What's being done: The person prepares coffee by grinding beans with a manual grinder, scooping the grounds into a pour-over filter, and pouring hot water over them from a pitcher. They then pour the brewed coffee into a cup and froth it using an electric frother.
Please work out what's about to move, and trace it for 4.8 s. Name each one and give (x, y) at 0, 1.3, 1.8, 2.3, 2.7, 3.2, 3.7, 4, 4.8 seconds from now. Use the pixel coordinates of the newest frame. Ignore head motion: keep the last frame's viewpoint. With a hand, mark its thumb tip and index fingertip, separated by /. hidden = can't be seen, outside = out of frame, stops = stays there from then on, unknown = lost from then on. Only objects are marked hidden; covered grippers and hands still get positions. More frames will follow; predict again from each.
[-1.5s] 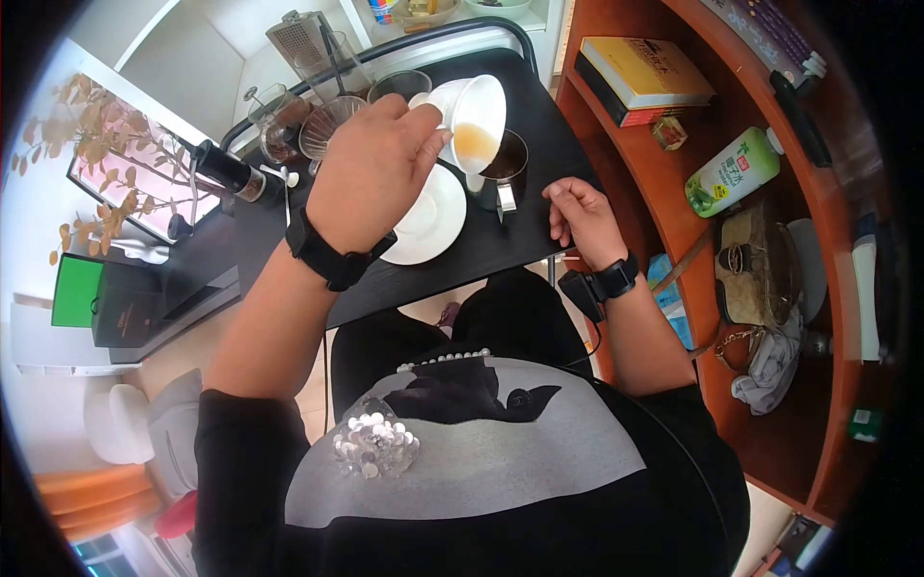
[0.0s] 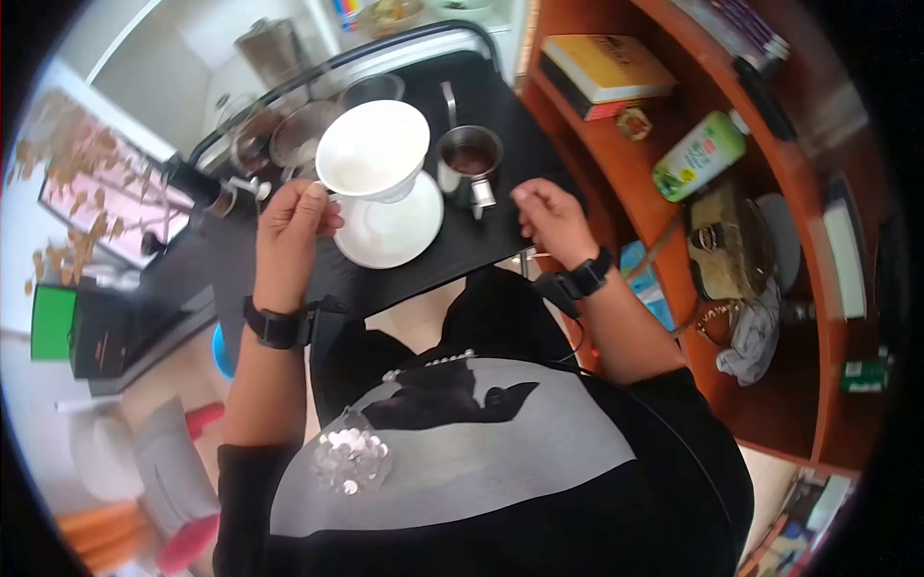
white ceramic cup: (372, 150) (370, 198) stops
black manual coffee grinder with crank: (192, 183) (192, 183) (192, 183) (194, 186) (213, 266) (229, 298) (223, 296) (202, 302) (203, 305)
small glass coffee grounds jar: (222, 201) (222, 201) (222, 201) (234, 211) (256, 289) hidden hidden hidden hidden
left hand: (318, 187)/(333, 198) (328, 243)/(332, 237) (219, 216)/(198, 214) (211, 185)/(191, 185) (235, 285)/(219, 257) (250, 318)/(235, 278) (254, 318)/(229, 279) (236, 315)/(209, 284) (229, 322)/(202, 289)
right hand: (518, 194)/(513, 198) (503, 167)/(496, 168) (508, 168)/(504, 162) (509, 169)/(507, 161) (522, 157)/(520, 148) (145, 326)/(118, 330) (163, 255)/(153, 258) (225, 236)/(207, 232) (152, 258)/(142, 251)

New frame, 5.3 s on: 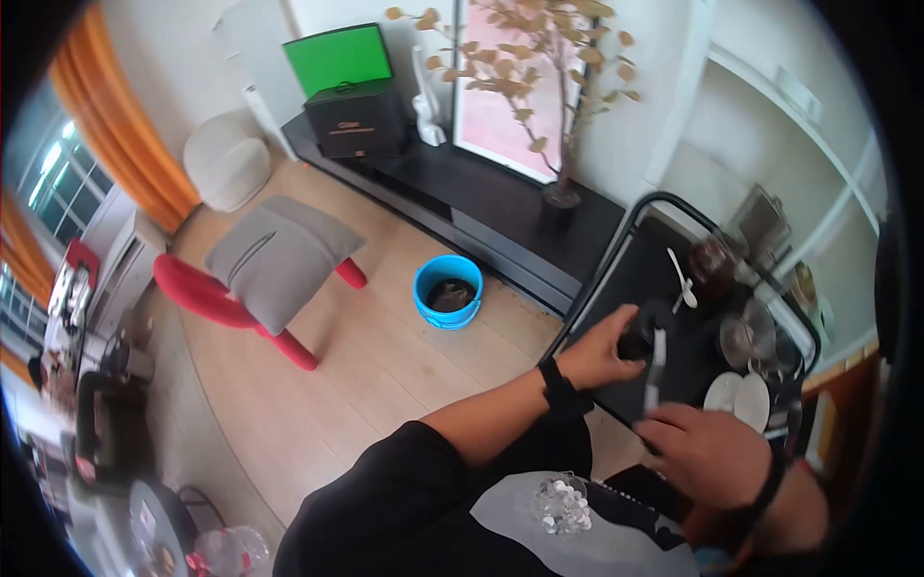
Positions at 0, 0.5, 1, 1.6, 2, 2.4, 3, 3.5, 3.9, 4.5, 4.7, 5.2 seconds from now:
black manual coffee grinder with crank: (645, 332) (654, 342) (657, 344) (649, 341) (654, 340) (638, 360) (651, 338) (650, 346) (650, 337) (639, 360) (652, 339) (651, 335)
left hand: (642, 366)/(646, 314) (643, 371)/(643, 330) (643, 372)/(645, 325) (641, 370)/(643, 324) (643, 371)/(646, 325) (632, 370)/(634, 335) (642, 371)/(641, 326) (640, 370)/(639, 328) (643, 371)/(643, 325) (639, 372)/(648, 330) (644, 370)/(643, 326) (645, 365)/(643, 321)
right hand: (658, 463)/(651, 432) (616, 250)/(614, 226) (683, 463)/(679, 440) (664, 258)/(665, 238) (690, 460)/(686, 433) (562, 303)/(563, 281) (703, 442)/(705, 414) (571, 277)/(577, 254) (725, 335)/(730, 317) (563, 298)/(570, 281) (634, 237)/(641, 219) (718, 291)/(727, 255)

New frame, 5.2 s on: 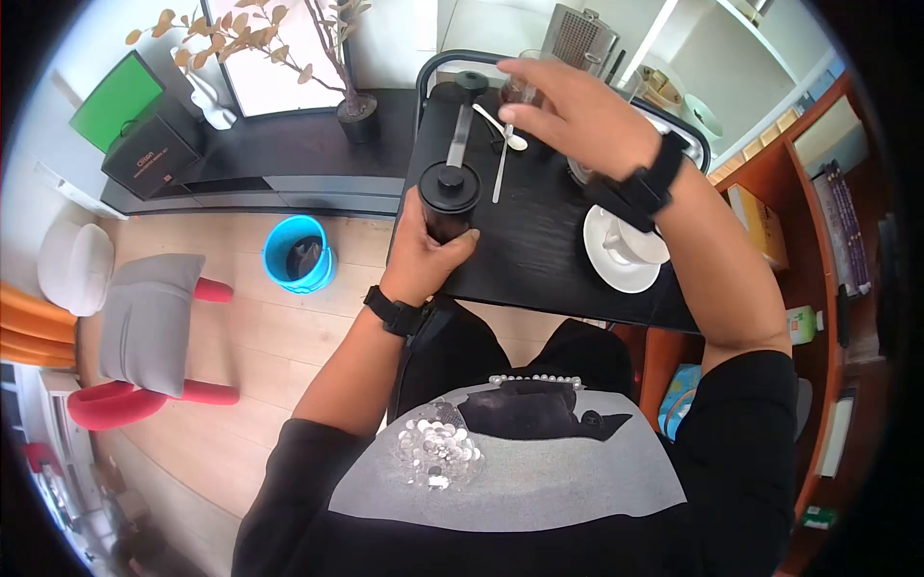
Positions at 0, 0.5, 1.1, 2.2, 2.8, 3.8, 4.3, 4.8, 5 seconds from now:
black manual coffee grinder with crank: (449, 201) (441, 168) (508, 247) (506, 247) (505, 254) (484, 259) (434, 185) (443, 129) (449, 124)
small glass coffee grounds jar: hidden (506, 243) (574, 315) (566, 303) (572, 307) (560, 296) (537, 237) stops
left hand: (475, 234)/(448, 189) (473, 188)/(475, 172) (546, 251)/(546, 205) (563, 280)/(523, 192) (558, 274)/(527, 193) (512, 261)/(486, 182) (419, 129)/(418, 122) (432, 88)/(408, 98) (438, 84)/(414, 97)
right hand: (513, 114)/(510, 72) (536, 289)/(529, 242) (541, 342)/(512, 300) (531, 337)/(510, 275) (536, 340)/(508, 283) (529, 336)/(497, 286) (513, 273)/(524, 221) (516, 261)/(533, 209) (516, 260)/(533, 208)

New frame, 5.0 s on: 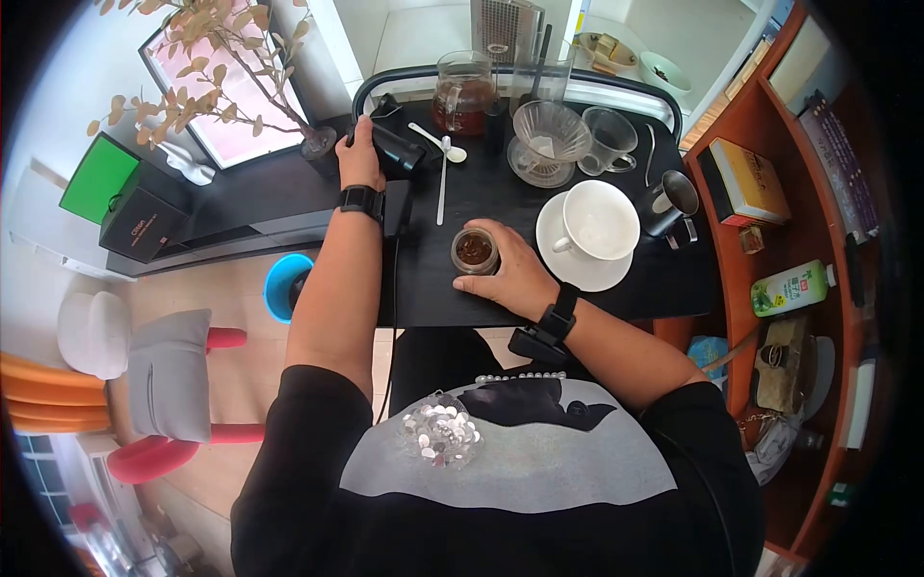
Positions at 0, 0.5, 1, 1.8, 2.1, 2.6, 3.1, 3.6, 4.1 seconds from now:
long thin metal spoon: (443, 180) (443, 180) (443, 180) (438, 184) (440, 205) (519, 240) (528, 250) (503, 286) (504, 285)
left hand: (364, 116)/(352, 130) (386, 119)/(365, 124) (442, 212)/(431, 204) (412, 214)/(409, 212) (417, 255)/(419, 250) (478, 283)/(482, 273) (479, 282)/(456, 228) (475, 287)/(459, 237) (472, 283)/(458, 234)
right hand: (463, 283)/(474, 225) (464, 282)/(478, 219) (467, 281)/(477, 216) (479, 287)/(489, 225) (492, 283)/(499, 228) (519, 258)/(509, 235) (536, 259)/(525, 247) (504, 290)/(494, 276) (507, 291)/(497, 279)

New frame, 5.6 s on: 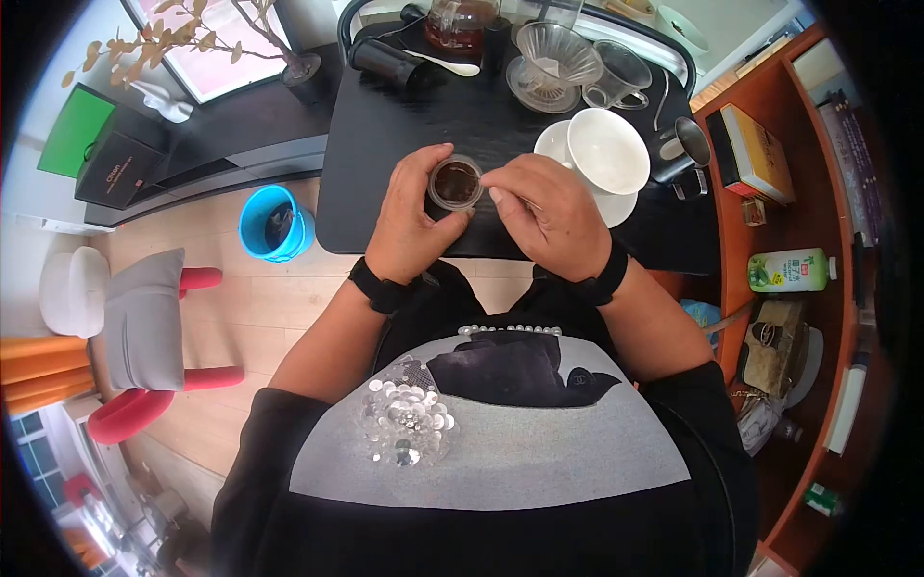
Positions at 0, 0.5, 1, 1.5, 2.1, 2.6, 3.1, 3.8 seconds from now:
long thin metal spoon: (498, 189) (498, 202) (494, 192) (507, 179) (518, 194) (520, 196) (518, 202) (517, 203)
right hand: (500, 197)/(495, 186) (508, 205)/(497, 196) (490, 192)/(485, 179) (497, 185)/(491, 179) (524, 198)/(519, 190) (523, 203)/(519, 195) (523, 214)/(519, 205) (526, 218)/(520, 208)

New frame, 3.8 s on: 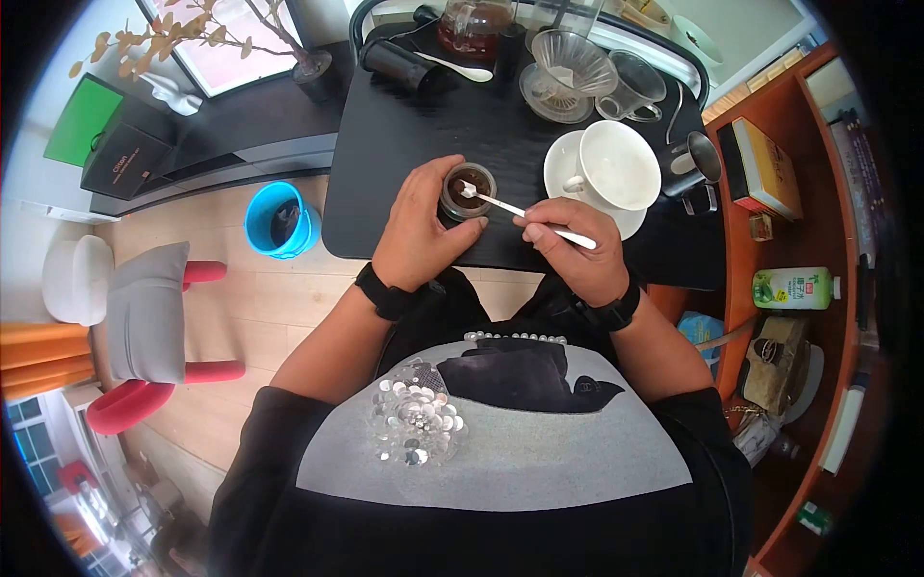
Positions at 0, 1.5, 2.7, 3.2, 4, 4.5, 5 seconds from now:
long thin metal spoon: (527, 216) (634, 88) (607, 73) (612, 68) (641, 104) (512, 214) (513, 211)
right hand: (535, 232)/(530, 221) (643, 93)/(634, 84) (620, 59)/(613, 66) (625, 47)/(613, 63) (652, 108)/(636, 100) (545, 249)/(529, 230) (544, 246)/(526, 225)

